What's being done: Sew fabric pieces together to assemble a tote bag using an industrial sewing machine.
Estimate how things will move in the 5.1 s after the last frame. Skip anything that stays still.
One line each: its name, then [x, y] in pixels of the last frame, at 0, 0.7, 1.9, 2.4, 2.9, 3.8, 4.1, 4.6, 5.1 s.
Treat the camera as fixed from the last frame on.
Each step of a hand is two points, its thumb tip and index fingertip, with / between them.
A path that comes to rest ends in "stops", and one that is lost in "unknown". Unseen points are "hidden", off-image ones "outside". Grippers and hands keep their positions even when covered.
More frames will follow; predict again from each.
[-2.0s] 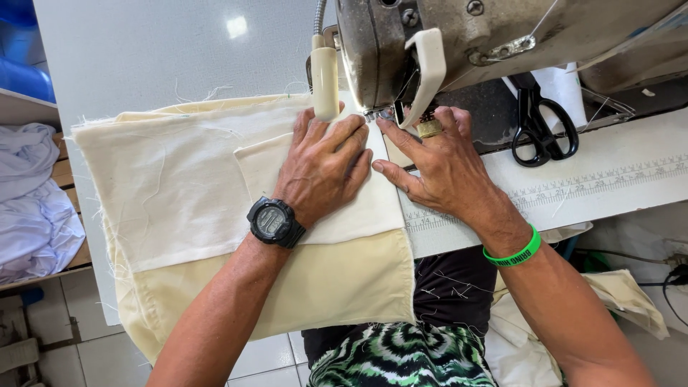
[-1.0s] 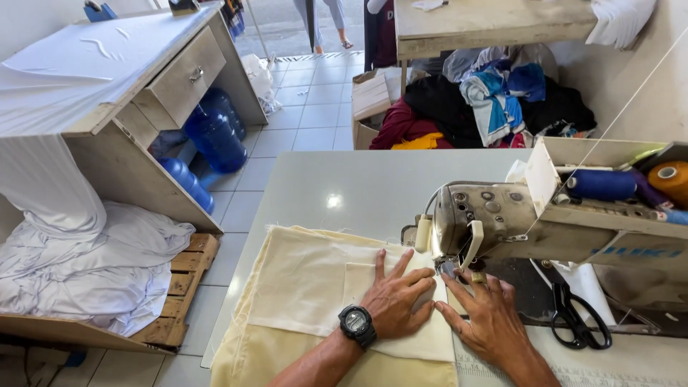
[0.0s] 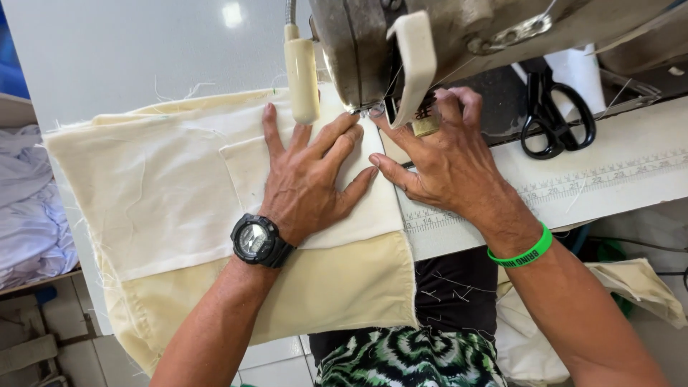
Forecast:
left hand: [374, 166]/[360, 130] [375, 165]/[360, 129] [369, 162]/[356, 124] [369, 163]/[355, 121] [368, 161]/[355, 123] [369, 168]/[357, 124] [369, 160]/[357, 117] [370, 222]/[372, 206] [370, 229]/[355, 212]
right hand: [374, 159]/[379, 115] [375, 156]/[379, 109] [666, 74]/outside [636, 88]/outside [626, 87]/[668, 86] [637, 93]/outside [654, 107]/outside [390, 269]/[396, 258] [337, 296]/[340, 292]

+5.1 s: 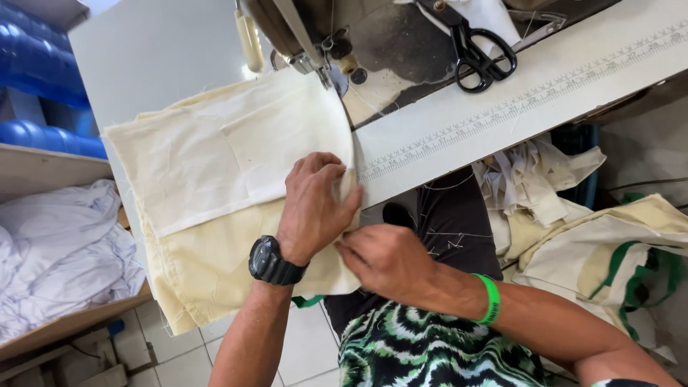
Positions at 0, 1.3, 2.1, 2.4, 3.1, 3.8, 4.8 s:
cream and white tote bag with green handles: [242, 193] [237, 181] [237, 167] [232, 169] [253, 183] [257, 193] [251, 206]
left hand: [359, 189]/[345, 178] [283, 141]/[281, 148] [291, 121]/[284, 126] [302, 129]/[296, 129] [365, 179]/[356, 173] [286, 181]/[247, 177] [354, 111]/[370, 149]
right hand: [337, 248]/[341, 248] [333, 187]/[317, 151] [309, 209]/[287, 148] [311, 202]/[297, 143] [394, 264]/[392, 264] [386, 182]/[372, 174] [401, 182]/[381, 176]

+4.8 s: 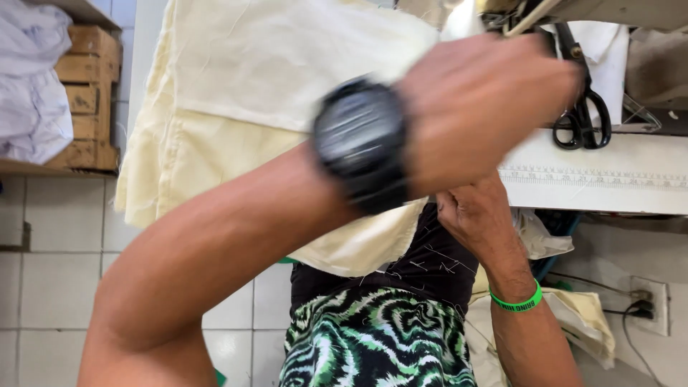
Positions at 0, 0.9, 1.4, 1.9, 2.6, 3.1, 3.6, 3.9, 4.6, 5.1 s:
cream and white tote bag with green handles: [285, 129] [310, 130] [313, 127] [316, 116] [311, 112] [308, 103] [310, 101] [311, 103] [309, 99] [307, 91]
left hand: [503, 89]/[497, 135] [428, 130]/[436, 86] [430, 128]/[434, 82] [439, 119]/[438, 66] [439, 105]/[437, 54] [439, 86]/[436, 36] [417, 126]/[426, 119] [420, 129]/[428, 124] [420, 143]/[428, 127] [424, 138]/[439, 119]
right hand: [446, 181]/[434, 167] [442, 188]/[427, 169] [447, 179]/[435, 160] [448, 173]/[441, 155] [448, 165]/[441, 140] [451, 153]/[440, 125] [440, 169]/[439, 151] [441, 165]/[435, 154] stops

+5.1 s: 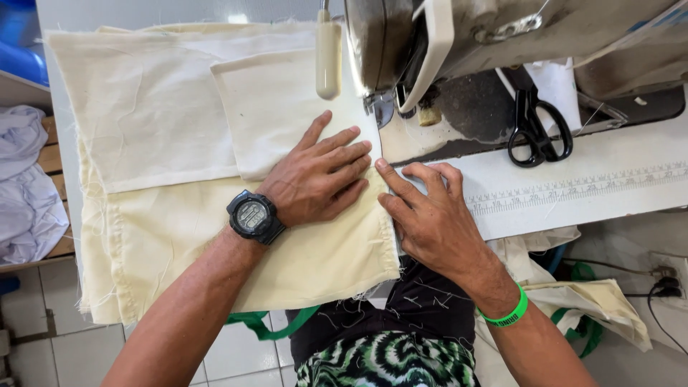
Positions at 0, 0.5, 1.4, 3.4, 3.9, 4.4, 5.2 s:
cream and white tote bag with green handles: [228, 172] [225, 157] [228, 144] [243, 145] stops
left hand: [366, 183]/[376, 161] [364, 161]/[371, 140] [362, 149]/[363, 127] [386, 155]/[367, 123] [387, 156]/[368, 126] [381, 149]/[360, 121] [386, 158]/[367, 129]
right hand: [388, 204]/[382, 198] [386, 182]/[384, 177] [389, 177]/[374, 160] unknown

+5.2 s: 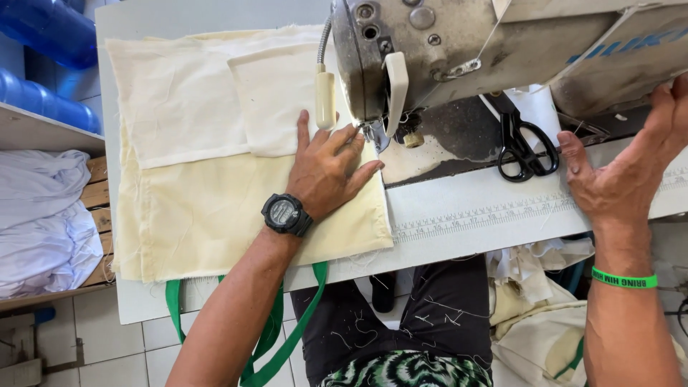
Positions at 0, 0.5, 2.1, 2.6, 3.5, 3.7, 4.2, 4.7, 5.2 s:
cream and white tote bag with green handles: [247, 158] [244, 154] [239, 132] [223, 136] [216, 251] [215, 252] [204, 260] [205, 272] [214, 277]
large black scissors: [511, 123] [511, 123] [511, 123] [511, 123] [512, 109] [518, 135] [418, 283] [428, 262] [417, 258]
left hand: [380, 165]/[362, 140] [377, 158]/[360, 133] [369, 134]/[351, 97] [345, 127]/[324, 87] [309, 207]/[280, 176] [323, 216]/[300, 186] [321, 222]/[295, 195] [329, 243]/[300, 213] [312, 199]/[272, 160]
right hand: [560, 134]/[661, 87] [572, 130]/[608, 122] unknown

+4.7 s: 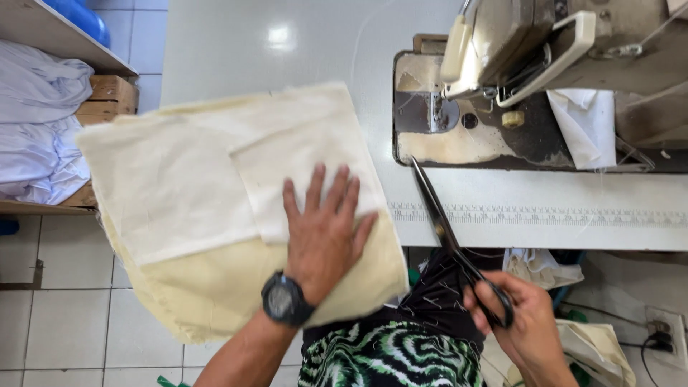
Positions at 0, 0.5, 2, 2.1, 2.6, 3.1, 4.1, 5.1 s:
cream and white tote bag with green handles: [249, 215] [254, 222] [257, 218] [255, 217] [265, 220] [268, 219] [251, 169] [271, 171]
large black scissors: [460, 258] [457, 251] [478, 265] [496, 266] [459, 256] [410, 185] [543, 155] [569, 172]
left hand: [377, 217]/[355, 180] [366, 169]/[338, 119] [345, 149]/[310, 121] [345, 150]/[309, 121] [354, 161]/[320, 130] [364, 170]/[328, 138] outside [336, 50]/[342, 27]
right hand: [478, 292]/[468, 284] [473, 286]/[470, 274] [493, 314]/[492, 298] [505, 318]/[508, 298] [482, 293]/[477, 295] [424, 218]/[428, 203] [541, 204]/[542, 187] [479, 221]/[488, 194]

